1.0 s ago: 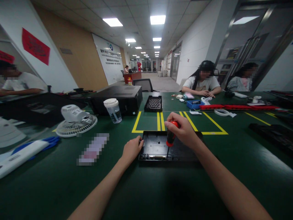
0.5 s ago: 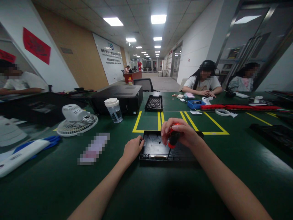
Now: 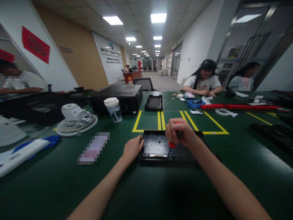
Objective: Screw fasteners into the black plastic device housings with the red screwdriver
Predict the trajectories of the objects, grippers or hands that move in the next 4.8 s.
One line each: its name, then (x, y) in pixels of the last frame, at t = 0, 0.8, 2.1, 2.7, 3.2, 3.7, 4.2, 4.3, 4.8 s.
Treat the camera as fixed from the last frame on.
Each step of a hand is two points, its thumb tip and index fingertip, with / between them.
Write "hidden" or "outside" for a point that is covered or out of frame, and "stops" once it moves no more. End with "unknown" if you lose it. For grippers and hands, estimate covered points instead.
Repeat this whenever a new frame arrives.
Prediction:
red and black screwdriver: (173, 141) (171, 139) (170, 137) (188, 127) (189, 127) (188, 128) (186, 128) (186, 129) (183, 134)
left hand: (144, 140)/(142, 141) (145, 140)/(142, 141) (144, 140)/(142, 141) (151, 141)/(150, 138) (162, 143)/(160, 140) (160, 141)/(160, 140) (160, 151)/(158, 146) stops
right hand: (173, 127)/(176, 134) (166, 123)/(168, 131) (168, 118)/(168, 125) (197, 105)/(196, 112) (196, 106)/(195, 113) (196, 106)/(195, 113) (209, 106)/(206, 115) (212, 106)/(208, 116) (210, 112)/(209, 125)

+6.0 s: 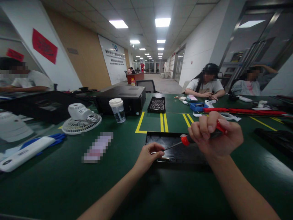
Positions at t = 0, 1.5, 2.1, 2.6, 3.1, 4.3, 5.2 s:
red and black screwdriver: (190, 138) (175, 137) (165, 139) (163, 138) (164, 139) (162, 142) (161, 143)
small screw: (164, 150) (159, 156) (153, 157) (151, 158) (151, 157) hidden hidden
left hand: (165, 154)/(164, 150) (148, 148)/(144, 148) (147, 147)/(144, 148) (146, 147)/(143, 147) (146, 147)/(143, 148) (148, 147)/(145, 148) (148, 146)/(146, 147)
right hand: (220, 119)/(217, 132) (191, 122)/(186, 124) (173, 127)/(171, 124) (171, 128)/(169, 125) (173, 128)/(170, 125) (169, 133)/(166, 129) (167, 135)/(164, 131)

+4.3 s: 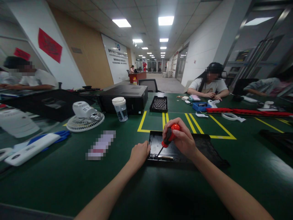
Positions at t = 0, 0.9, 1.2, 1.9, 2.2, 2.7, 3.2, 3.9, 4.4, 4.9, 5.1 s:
red and black screwdriver: (167, 140) (166, 141) (163, 140) (160, 138) (161, 137) (160, 140) (161, 139) (163, 137) (165, 135) (163, 136) (163, 137)
right hand: (174, 131)/(171, 128) (172, 133)/(169, 129) (167, 132)/(164, 128) (162, 130)/(157, 127) (160, 127)/(157, 123) (157, 135)/(155, 130) (158, 132)/(156, 128) (161, 126)/(158, 122) (167, 125)/(161, 118) (162, 128)/(158, 119) (161, 129)/(158, 121)

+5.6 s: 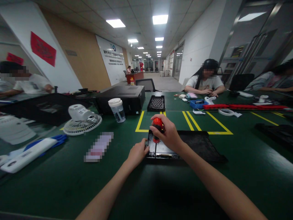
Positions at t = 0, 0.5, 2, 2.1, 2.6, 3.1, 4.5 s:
right hand: (152, 127)/(152, 121) (151, 128)/(153, 121) (153, 128)/(160, 125) (153, 128)/(160, 125) (151, 129)/(151, 122) (149, 134)/(152, 127) (158, 125)/(152, 125)

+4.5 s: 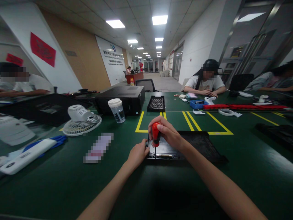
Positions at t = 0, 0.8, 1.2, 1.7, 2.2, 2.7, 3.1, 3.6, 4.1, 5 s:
right hand: (158, 126)/(152, 126) (164, 122)/(159, 122) (163, 124)/(159, 123) (161, 125)/(159, 125) (159, 127)/(159, 126) (157, 128)/(160, 127) (157, 128)/(160, 128) (157, 128)/(161, 128) (155, 129)/(161, 130) (155, 127)/(162, 130)

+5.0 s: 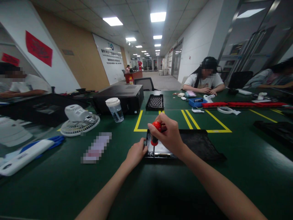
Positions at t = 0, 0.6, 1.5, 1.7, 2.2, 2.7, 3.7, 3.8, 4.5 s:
right hand: (150, 126)/(158, 129) (150, 124)/(159, 129) (151, 121)/(148, 124) (151, 122)/(147, 125) (153, 114)/(151, 124) (152, 117)/(147, 126) (151, 120)/(146, 124) (151, 119)/(147, 123) (153, 117)/(154, 118)

